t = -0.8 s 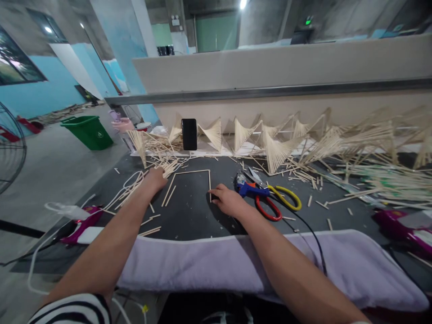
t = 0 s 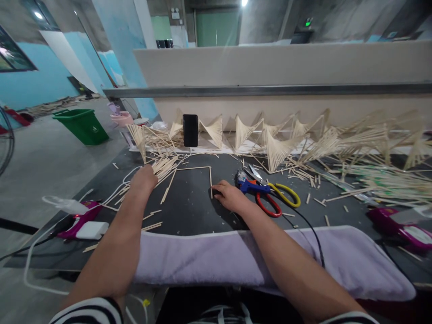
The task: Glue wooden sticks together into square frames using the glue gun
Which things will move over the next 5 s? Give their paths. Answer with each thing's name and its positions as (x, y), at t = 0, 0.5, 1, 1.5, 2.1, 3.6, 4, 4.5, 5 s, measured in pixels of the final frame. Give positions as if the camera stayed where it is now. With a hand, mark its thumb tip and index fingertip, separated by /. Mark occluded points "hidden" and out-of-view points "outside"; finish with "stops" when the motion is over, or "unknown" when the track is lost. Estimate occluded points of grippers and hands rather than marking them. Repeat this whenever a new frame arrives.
thin wooden stick: (175, 180) (175, 180) (175, 180) (181, 170) (208, 185) (197, 187) (203, 188) (222, 178) (220, 180)
left hand: (157, 177)/(155, 176) (167, 193)/(162, 193) (166, 190)/(161, 194) (177, 176)/(174, 178) (201, 189)/(203, 187) (195, 189)/(197, 190) (198, 192)/(200, 190) (200, 171)/(200, 170) (204, 171)/(207, 165)
right hand: (217, 196)/(211, 188) (217, 196)/(210, 188) (216, 196)/(210, 188) (216, 195)/(210, 188) (218, 180)/(219, 182) (217, 198)/(223, 206) (212, 194)/(204, 183) (224, 178)/(222, 176) (221, 183)/(216, 180)

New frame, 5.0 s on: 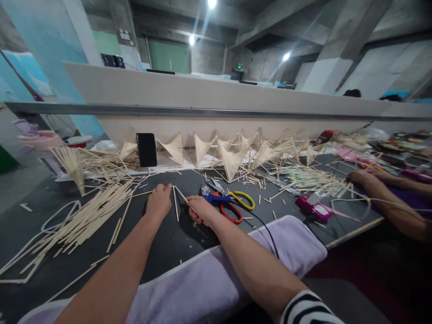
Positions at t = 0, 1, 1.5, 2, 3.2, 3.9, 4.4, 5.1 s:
blue hot glue gun: (215, 198) (215, 198) (215, 198) (215, 198) (215, 198) (215, 198) (209, 197) (206, 184)
thin wooden stick: (185, 200) (183, 190) (167, 202) (172, 205) (193, 187) (154, 188) (163, 200) (166, 205)
left hand: (166, 194)/(170, 186) (152, 193)/(154, 189) (129, 214)/(123, 221) (135, 212)/(133, 217) (136, 197)/(136, 197) (158, 179)/(157, 183) (172, 190)/(169, 194) (174, 195)/(174, 197)
right hand: (185, 204)/(181, 201) (185, 203)/(184, 198) (174, 214)/(180, 213) (181, 214)/(184, 213) (197, 201)/(196, 204) (186, 258)/(171, 261) (219, 203)/(212, 193) (198, 191)/(199, 195)

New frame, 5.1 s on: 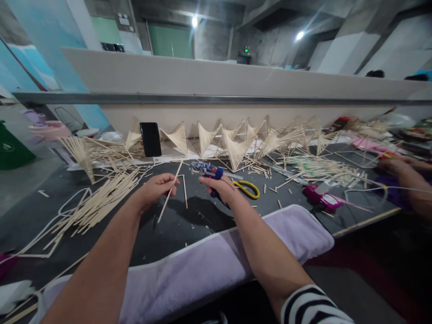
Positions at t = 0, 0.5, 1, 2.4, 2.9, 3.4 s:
blue hot glue gun: (209, 171) (208, 174) (205, 176) (219, 166) (202, 176) (206, 173)
thin wooden stick: (170, 192) (165, 188) (201, 196) (177, 184) (168, 185) (177, 213)
left hand: (178, 182)/(178, 184) (178, 177)/(179, 176) (214, 206)/(209, 192) (183, 181)/(188, 177) (176, 180)/(179, 174) (197, 198)/(197, 194)
right hand: (201, 178)/(203, 183) (201, 179)/(205, 181) (204, 180)/(205, 178) (211, 170)/(211, 176) (195, 183)/(197, 188) (196, 181)/(197, 186)

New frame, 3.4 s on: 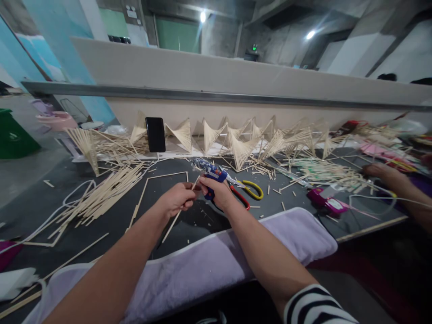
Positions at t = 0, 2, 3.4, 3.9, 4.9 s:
blue hot glue gun: (212, 171) (226, 163) (203, 180) stops
thin wooden stick: (181, 210) (192, 208) (165, 183) stops
left hand: (201, 196)/(201, 191) (201, 215)/(208, 209) (183, 179)/(180, 182) stops
right hand: (202, 178)/(202, 184) (220, 166)/(220, 168) (197, 185)/(201, 187) stops

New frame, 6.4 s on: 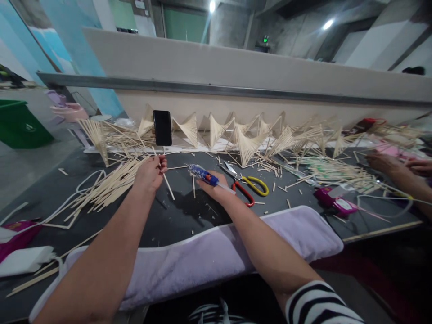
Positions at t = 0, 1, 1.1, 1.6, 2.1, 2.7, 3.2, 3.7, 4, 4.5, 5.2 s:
blue hot glue gun: (204, 176) (210, 170) (211, 169) (204, 176) (203, 176) (203, 176) (203, 176) (202, 176) (203, 177) (208, 174) (222, 175)
thin wooden stick: hidden (179, 159) (171, 155) (165, 159) (165, 158) (165, 159) (165, 159) (165, 159) (165, 159) (166, 155) (182, 184)

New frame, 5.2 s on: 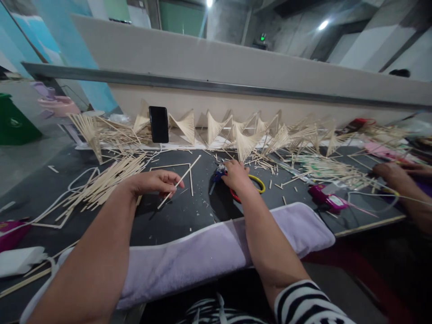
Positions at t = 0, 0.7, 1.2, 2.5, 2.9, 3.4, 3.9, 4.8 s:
blue hot glue gun: (219, 173) (227, 179) stops
thin wooden stick: (180, 182) (174, 169) (176, 177) (173, 186) (173, 186) (171, 193) stops
left hand: (176, 192)/(183, 188) (173, 176)/(180, 174) (172, 184)/(180, 181) (184, 183)/(181, 184) (167, 190)/(164, 193) (163, 193)/(164, 195) stops
right hand: (223, 177)/(222, 167) (194, 204)/(189, 204) (241, 150)/(240, 152) (192, 181)/(193, 181) (197, 187)/(197, 187) (195, 187)/(195, 187) (193, 189)/(194, 188) (193, 190)/(194, 188)

